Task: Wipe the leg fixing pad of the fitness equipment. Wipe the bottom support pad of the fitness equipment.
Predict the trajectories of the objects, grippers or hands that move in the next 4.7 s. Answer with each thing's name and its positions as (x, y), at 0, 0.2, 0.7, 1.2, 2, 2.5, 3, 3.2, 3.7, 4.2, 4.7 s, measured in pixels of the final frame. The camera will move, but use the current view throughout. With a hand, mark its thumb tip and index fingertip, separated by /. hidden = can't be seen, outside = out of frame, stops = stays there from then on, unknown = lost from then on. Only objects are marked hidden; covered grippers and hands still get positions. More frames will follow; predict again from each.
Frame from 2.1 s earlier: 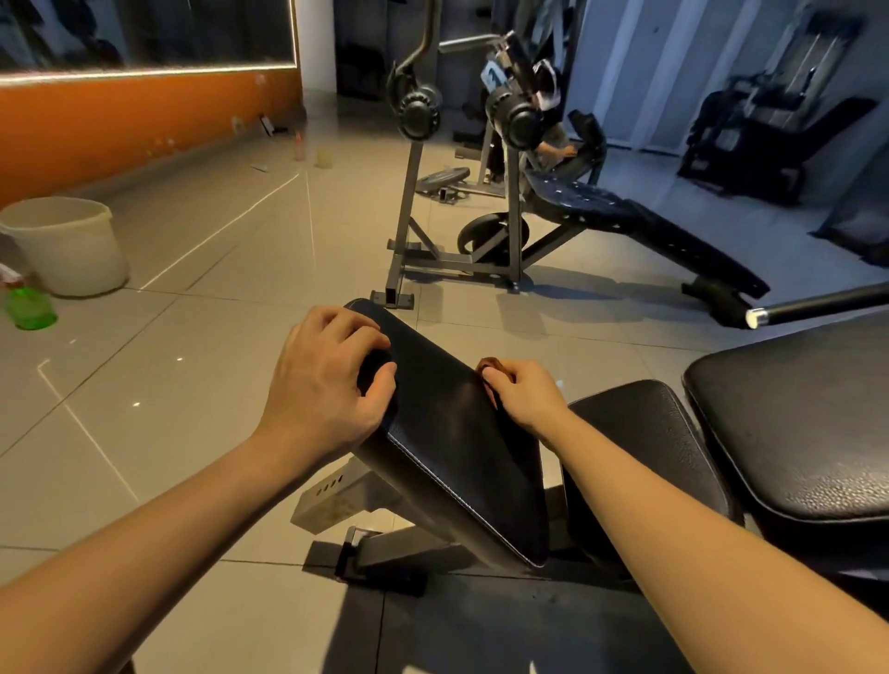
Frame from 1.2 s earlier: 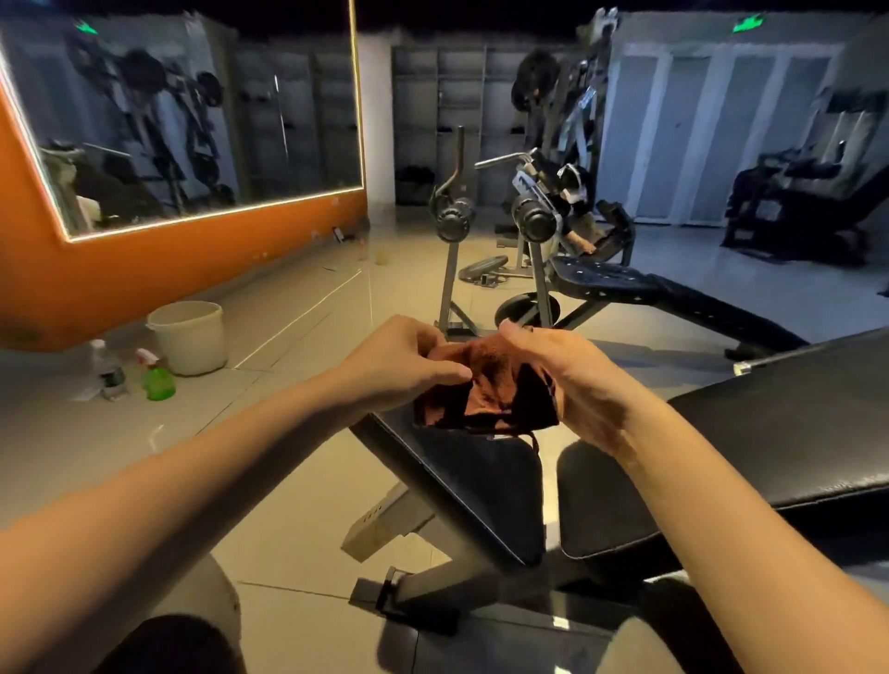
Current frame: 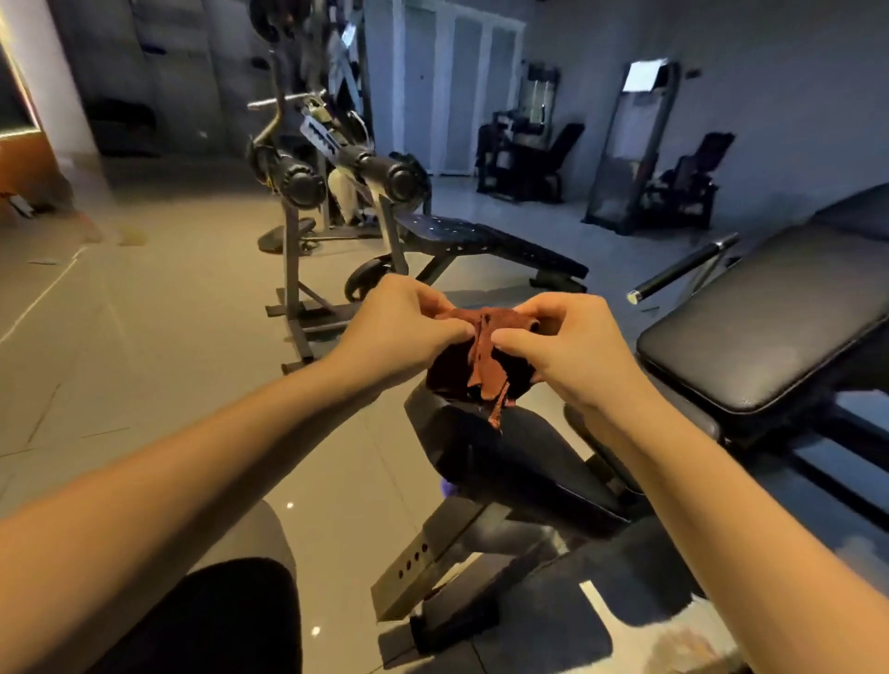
reddish-brown cleaning cloth: (482, 359) (465, 359) (397, 386) (358, 362) (433, 395) (439, 395) (422, 387) (465, 399) (447, 397) (422, 377) (458, 390)
left hand: (473, 324)/(470, 330) (479, 310)/(469, 338) (391, 352)/(399, 370) (370, 337)/(373, 345) (451, 388)/(440, 385) (452, 386)/(450, 384) (431, 383)/(430, 380) (478, 393)/(475, 391) (459, 388)/(461, 388) (423, 376)/(425, 376) (460, 393)/(458, 389)
right hand: (493, 331)/(500, 332) (493, 342)/(472, 339) (387, 396)/(416, 418) (422, 394)/(449, 394) (422, 409)/(456, 407) (427, 403)/(463, 407) (431, 393)/(467, 408) (431, 386)/(470, 409) (440, 389)/(470, 426) (427, 378)/(443, 404) (428, 381)/(454, 409)

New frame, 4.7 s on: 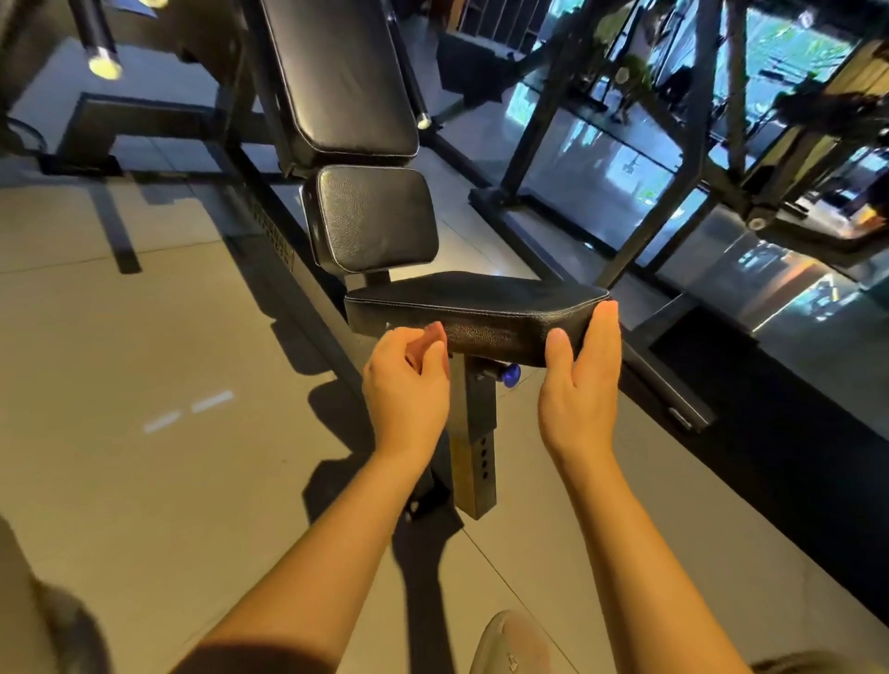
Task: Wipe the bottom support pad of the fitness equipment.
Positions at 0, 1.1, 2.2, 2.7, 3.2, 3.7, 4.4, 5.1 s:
reddish-brown cleaning cloth: (428, 343) (425, 351) (367, 346) (395, 339) (438, 330) (431, 327) (431, 330) (485, 334)
left hand: (437, 340)/(438, 340) (417, 325)/(419, 324) (367, 325)/(368, 329) (391, 319)/(396, 331) (449, 329)/(452, 331) (443, 323)/(449, 328) (438, 314)/(439, 329) (495, 326)/(492, 331)

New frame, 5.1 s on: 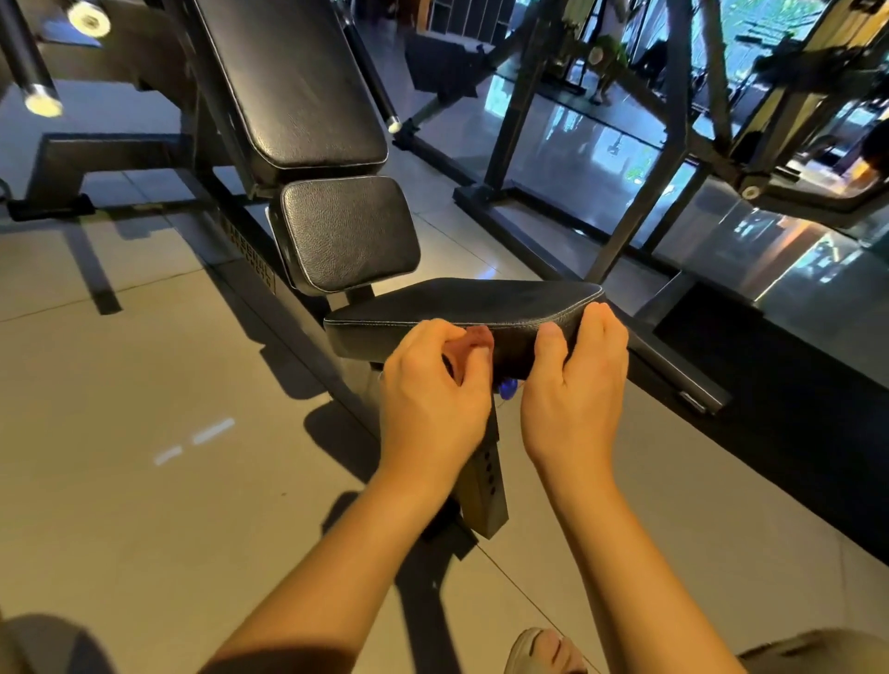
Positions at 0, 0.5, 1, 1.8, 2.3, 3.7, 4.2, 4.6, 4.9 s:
reddish-brown cleaning cloth: (468, 350) (462, 345) (431, 348) (438, 374) (371, 343) (502, 366) (481, 331) (499, 355) (468, 361)
left hand: (479, 341)/(475, 346) (469, 342)/(470, 347) (425, 334)/(425, 339) (438, 355)/(439, 364) (380, 342)/(384, 349) (499, 340)/(506, 312) (470, 294)/(459, 276) (513, 347)/(495, 318) (468, 348)/(454, 332)
right hand: (554, 324)/(561, 320) (562, 333)/(567, 317) (558, 334)/(571, 319) (563, 336)/(569, 321) (559, 340)/(571, 316) (603, 330)/(589, 302) (508, 350)/(548, 327) (539, 343)/(547, 331) (560, 331)/(549, 329)

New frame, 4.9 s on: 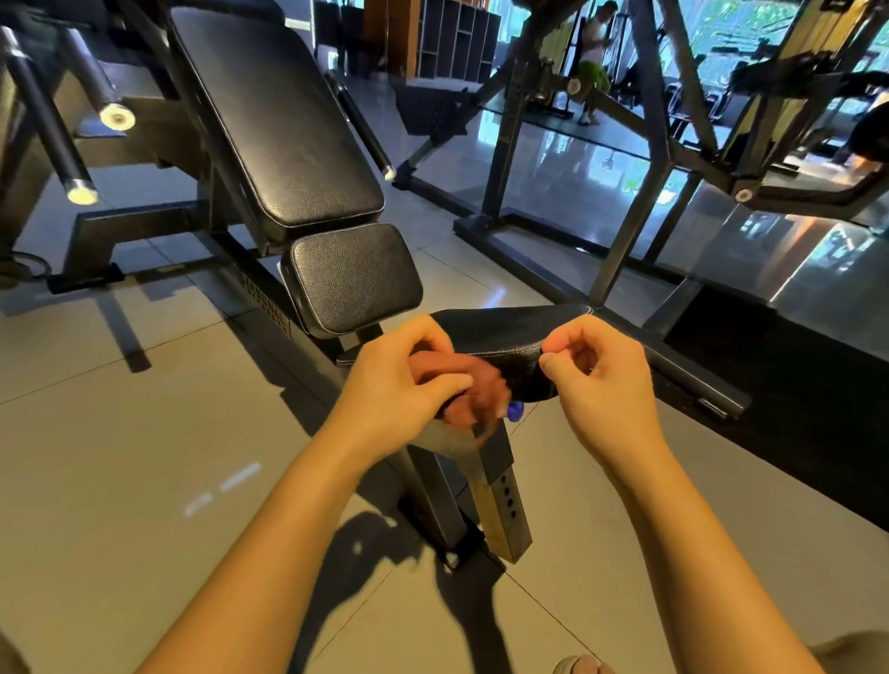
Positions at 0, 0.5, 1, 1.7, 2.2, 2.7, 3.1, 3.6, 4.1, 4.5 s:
reddish-brown cleaning cloth: (469, 388) (488, 393) (407, 386) (362, 388) (410, 366) (493, 401) (373, 383) (467, 437) (312, 377) (306, 344)
left hand: (468, 376)/(454, 362) (483, 377)/(474, 367) (401, 370)/(388, 371) (357, 370)/(349, 373) (406, 360)/(388, 344) (505, 393)/(493, 379) (364, 363)/(367, 365) (477, 409)/(480, 393) (334, 344)/(326, 325) (295, 334)/(302, 333)
right hand: (552, 353)/(540, 352) (540, 356)/(541, 352) (536, 354)/(552, 349) (537, 352)/(551, 349) (538, 353)/(552, 350) (540, 353)/(553, 353) (540, 352)/(548, 353) (572, 307)/(559, 347) (314, 367)/(318, 346) (319, 342)/(328, 340)

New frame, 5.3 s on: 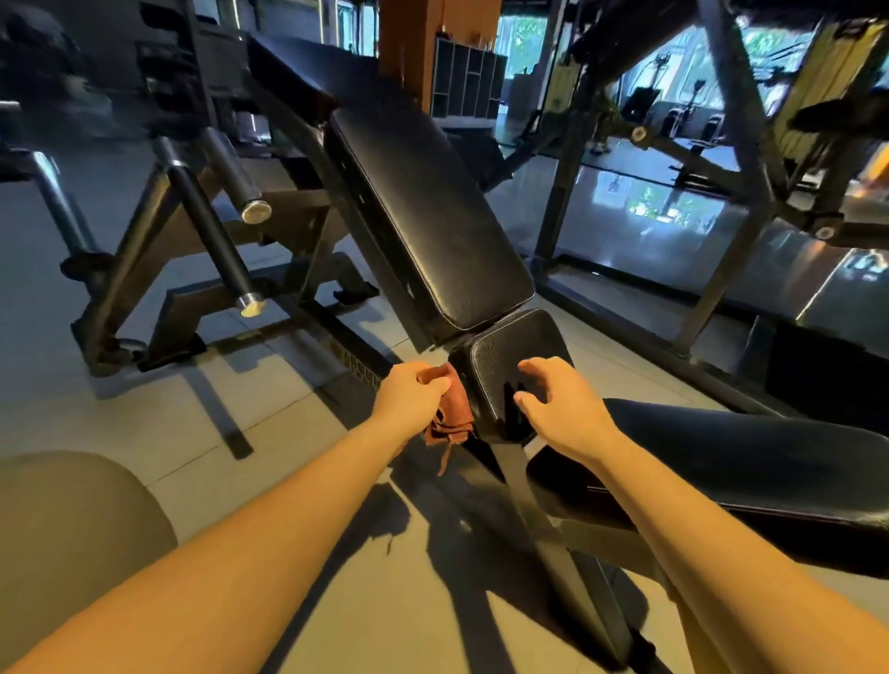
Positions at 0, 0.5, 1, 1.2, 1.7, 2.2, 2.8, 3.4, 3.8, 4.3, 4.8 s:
reddish-brown cleaning cloth: (449, 407) (456, 397) (456, 384) (471, 417) (452, 370) (458, 394) (470, 440) (466, 419) (471, 415) (458, 399) (447, 364)
left hand: (446, 379)/(446, 383) (455, 375)/(455, 369) (457, 368)/(455, 363) (474, 398)/(471, 394) (447, 346)/(448, 344) (454, 378)/(454, 377) (474, 427)/(477, 425) (471, 409)/(472, 412) (480, 406)/(479, 407) (466, 391)/(468, 392) (449, 359)/(453, 365)
right hand: (515, 392)/(520, 364) (490, 377)/(498, 343) (500, 388)/(498, 345) (503, 390)/(498, 346) (501, 396)/(497, 347) stops

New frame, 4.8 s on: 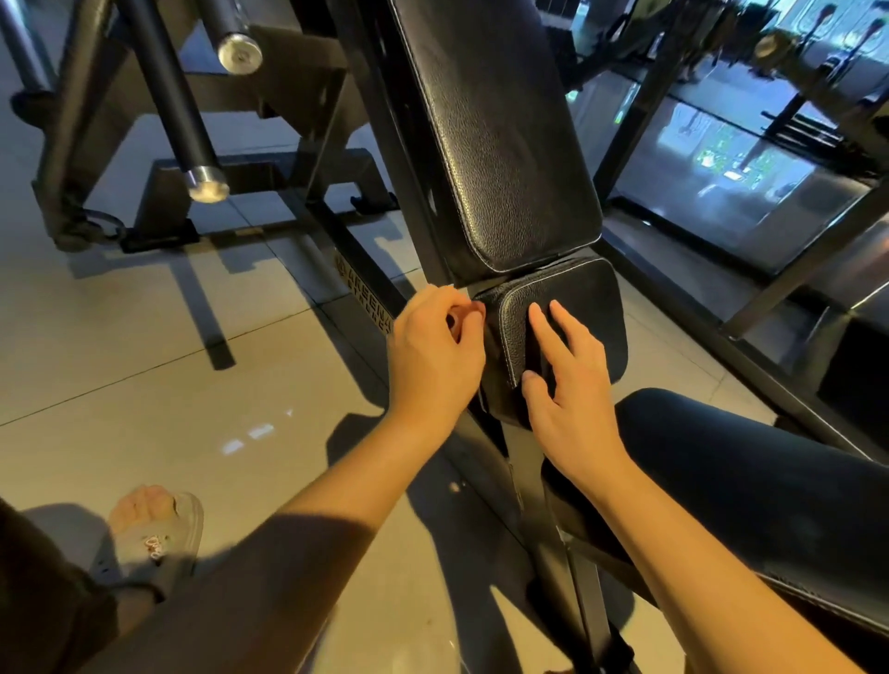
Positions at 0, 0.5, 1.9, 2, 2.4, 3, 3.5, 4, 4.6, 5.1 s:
reddish-brown cleaning cloth: (467, 315) (470, 303) (484, 324) (484, 370) (482, 416) (461, 368) (407, 239) (405, 212) (397, 179) (402, 167)
left hand: (470, 310)/(475, 319) (479, 295)/(483, 298) (485, 343)/(492, 319) (488, 386)/(495, 364) (465, 410)/(469, 395) (454, 361)/(452, 337) (411, 211)/(422, 208) (418, 176)/(415, 177) (406, 140)/(405, 144) (408, 128)/(404, 132)
right hand: (527, 370)/(537, 303) (528, 368)/(537, 302) (539, 370)/(539, 303) (546, 369)/(540, 302) (549, 372)/(538, 305) (550, 329)/(541, 296) (518, 238)/(509, 204) (492, 218)/(491, 163) (489, 222)/(492, 163) (489, 227)/(491, 165)

